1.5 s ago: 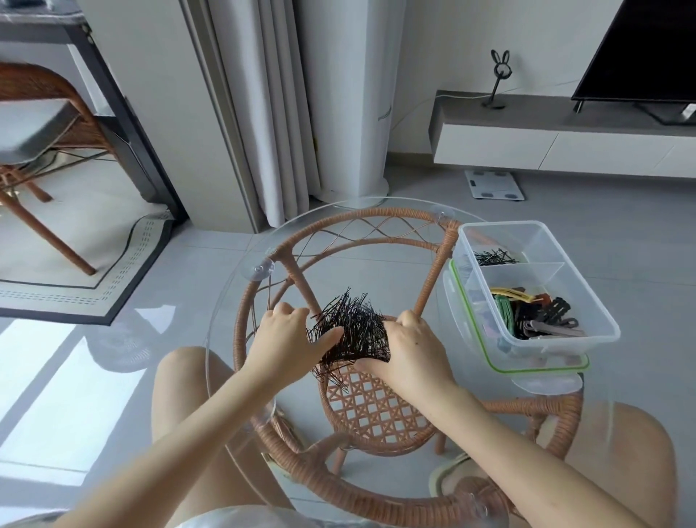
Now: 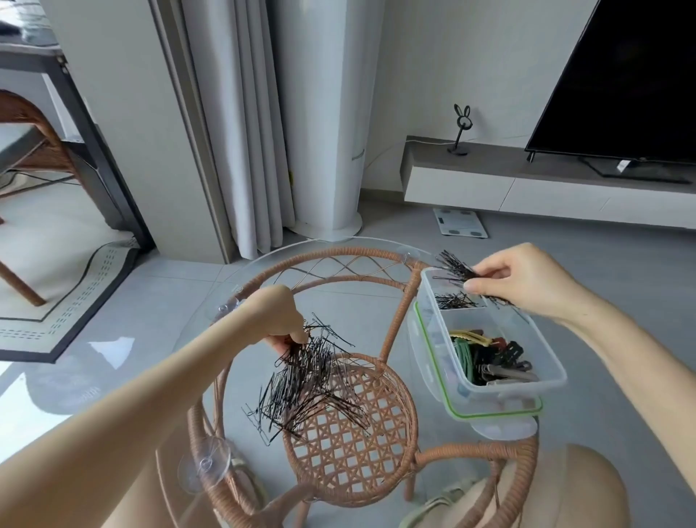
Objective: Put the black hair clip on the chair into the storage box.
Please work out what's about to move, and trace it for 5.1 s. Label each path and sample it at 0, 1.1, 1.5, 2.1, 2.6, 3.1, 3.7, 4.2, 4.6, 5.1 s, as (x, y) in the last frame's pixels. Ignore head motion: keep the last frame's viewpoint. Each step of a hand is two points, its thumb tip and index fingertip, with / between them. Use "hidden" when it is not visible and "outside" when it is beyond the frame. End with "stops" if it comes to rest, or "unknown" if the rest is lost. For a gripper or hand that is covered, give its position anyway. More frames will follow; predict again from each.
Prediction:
pile of black hairpins: (302, 386) (302, 386) (302, 386) (302, 386) (302, 386) (329, 382) (331, 385) (322, 384) (323, 385) (325, 395)
bunch of black hairpins: (461, 270) (465, 297) hidden hidden hidden hidden hidden hidden hidden hidden
bunch of black hairpins: (304, 348) (472, 249) (478, 297) (478, 295) hidden hidden hidden hidden hidden hidden
left hand: (301, 339)/(290, 335) (472, 238)/(460, 233) (473, 292)/(469, 273) (414, 271)/(409, 273) (325, 450)/(296, 360) (350, 401)/(312, 313) (331, 353)/(335, 338) (292, 362)/(296, 374) (316, 363)/(309, 371) (318, 358)/(306, 369)
right hand: (460, 287)/(459, 285) (520, 269)/(516, 278) (534, 292)/(530, 300) (453, 326)/(444, 307) (330, 319)/(334, 299) (325, 344)/(311, 329) (347, 356)/(336, 350) (294, 394)/(358, 375) (322, 374)/(338, 386) (346, 361)/(369, 372)

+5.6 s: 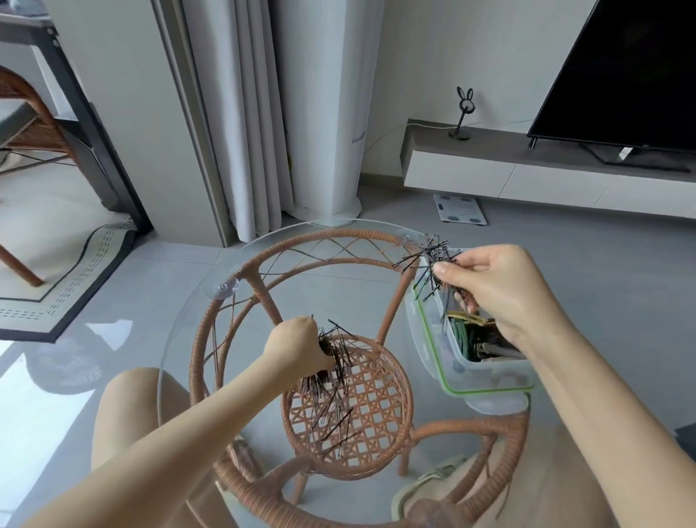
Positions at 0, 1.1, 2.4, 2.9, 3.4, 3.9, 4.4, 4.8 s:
pile of black hairpins: (329, 386) (329, 386) (329, 386) (329, 386) (330, 368) (337, 371) (337, 359) (337, 361)
bunch of black hairpins: (431, 261) (456, 278) hidden hidden hidden hidden hidden hidden
bunch of black hairpins: (328, 348) (321, 307) (476, 268) hidden hidden hidden hidden hidden
left hand: (329, 353)/(307, 348) (321, 307)/(308, 302) (452, 233)/(443, 235) (349, 443)/(329, 332) (343, 363)/(333, 311) (305, 353)/(310, 362) (343, 379)/(309, 367) (331, 365)/(318, 358)
right hand: (431, 266)/(438, 276) (464, 266)/(455, 252) (512, 254)/(498, 250) (358, 315)/(351, 301) (341, 335)/(322, 323) (354, 395)/(364, 359) (356, 371)/(377, 318) (345, 360)/(338, 350)

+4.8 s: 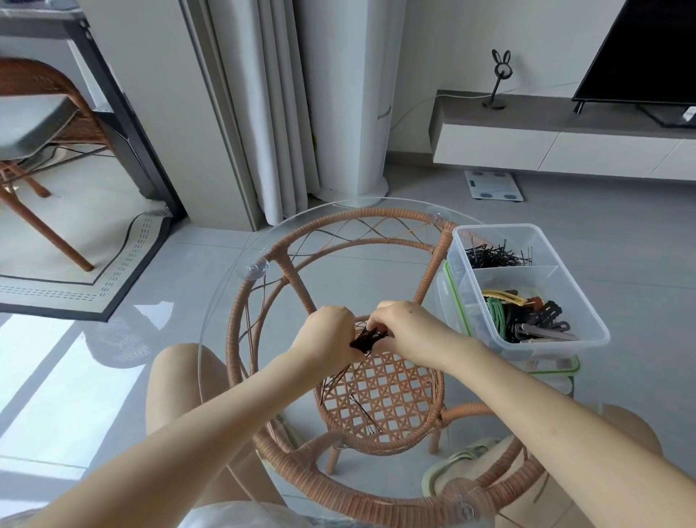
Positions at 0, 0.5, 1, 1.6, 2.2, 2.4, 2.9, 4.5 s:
pile of black hairpins: (365, 342) (360, 344) (353, 353) (353, 353) (353, 353) (353, 353) (353, 353) (348, 343)
bunch of black hairpins: hidden hidden (456, 239) (494, 257) hidden hidden hidden hidden
bunch of black hairpins: hidden hidden (339, 329) (386, 259) (494, 259) (493, 256) hidden hidden
left hand: (360, 345)/(347, 339) (346, 351)/(343, 339) (342, 331)/(336, 325) (395, 258)/(387, 258) (513, 253)/(502, 240) (498, 240)/(496, 231) (428, 261)/(408, 264) (340, 374)/(326, 324)
right hand: (374, 341)/(366, 330) (386, 325)/(391, 331) (470, 237)/(475, 244) (501, 242)/(498, 241) (553, 236)/(548, 246) (552, 229)/(536, 235) (444, 323)/(445, 310) (365, 326)/(367, 322)

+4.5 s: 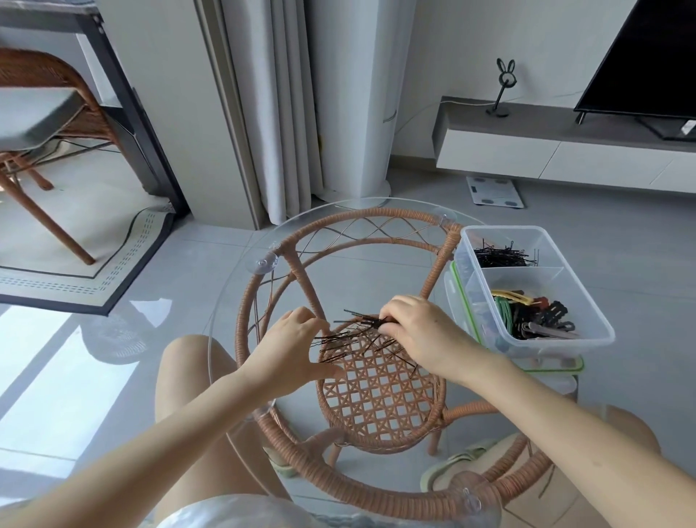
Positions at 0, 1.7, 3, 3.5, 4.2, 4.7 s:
pile of black hairpins: (357, 337) (393, 343) (393, 343) (380, 341) (397, 323) (412, 308)
bunch of black hairpins: hidden (371, 310) (508, 254) hidden hidden hidden
left hand: (350, 367)/(336, 318) (372, 317)/(367, 306) (346, 368)/(334, 345) (312, 366)/(322, 369) (378, 328)/(387, 340) (392, 318)/(387, 312)
right hand: (376, 320)/(377, 317) (538, 243)/(530, 233) (410, 367)/(402, 312) (390, 338)/(395, 341) (447, 317)/(456, 328) (530, 249)/(532, 259)

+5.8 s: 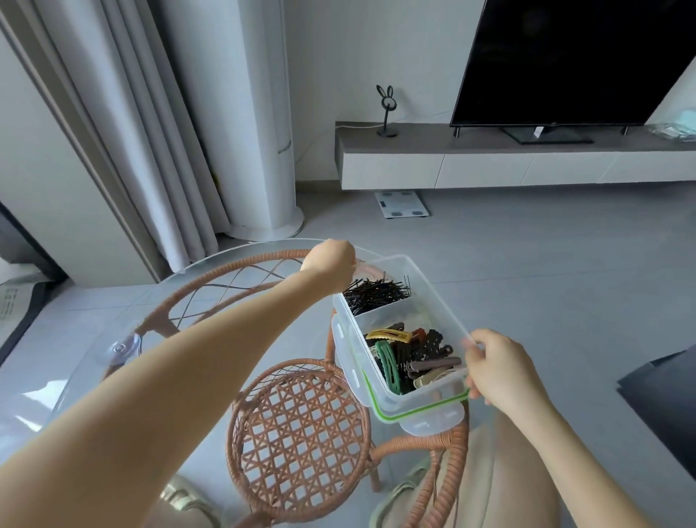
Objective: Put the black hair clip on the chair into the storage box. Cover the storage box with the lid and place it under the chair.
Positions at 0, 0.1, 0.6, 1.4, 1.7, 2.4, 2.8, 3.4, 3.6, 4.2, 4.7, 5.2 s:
clear plastic storage box: (402, 331) (398, 329) (246, 379) (270, 372) (255, 385) (263, 374) (265, 373) (270, 370) (270, 370) (265, 372) (269, 370) (268, 366)
green-rimmed lid with flower print: (400, 368) (400, 368) (400, 368) (374, 290) (296, 286) (265, 357) (268, 359) (264, 358) (265, 358) (258, 361) (262, 360) (260, 355)
left hand: (342, 265)/(339, 275) (326, 269)/(322, 286) (134, 379)/(147, 385) (179, 376)/(176, 393) (175, 281)/(190, 280) (194, 354)/(183, 370) (196, 359)/(184, 371) (195, 359)/(188, 373) (192, 360)/(191, 379) (180, 350)/(159, 396) (182, 350)/(151, 396) (189, 351)/(155, 400)
right hand: (471, 343)/(465, 352) (474, 332)/(464, 344) (327, 319)/(324, 332) (407, 332)/(405, 326) (380, 219)/(367, 231) (301, 282)/(318, 305) (305, 281)/(324, 300) (346, 326)/(358, 307) (341, 323)/(349, 305) (333, 323)/(365, 349) (331, 349)/(367, 372) (327, 350)/(357, 373)

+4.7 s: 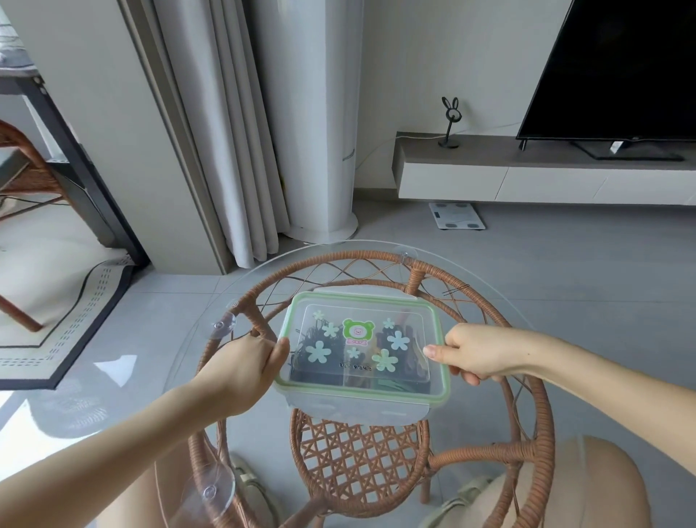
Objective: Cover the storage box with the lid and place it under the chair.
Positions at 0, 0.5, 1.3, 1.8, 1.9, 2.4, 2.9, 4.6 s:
clear plastic storage box: (361, 357) (360, 353) (355, 361) (359, 361) (359, 360) (344, 355) (246, 356) (331, 416)
green-rimmed lid with flower print: (361, 345) (359, 343) (357, 349) (358, 349) (359, 348) (344, 344) (251, 341) (329, 411)
left hand: (286, 329)/(260, 366) (291, 331)/(262, 371) (329, 274)/(301, 264) (315, 335)/(294, 387) (311, 335)/(296, 383) (301, 321)/(291, 360) (214, 376)/(171, 360) (289, 409)/(295, 397)
right hand: (420, 344)/(454, 371) (416, 344)/(446, 370) (377, 385)/(395, 451) (394, 318)/(423, 355) (397, 316)/(428, 353) (360, 354)/(389, 384) (270, 359)/(274, 398) (382, 316)/(399, 295)

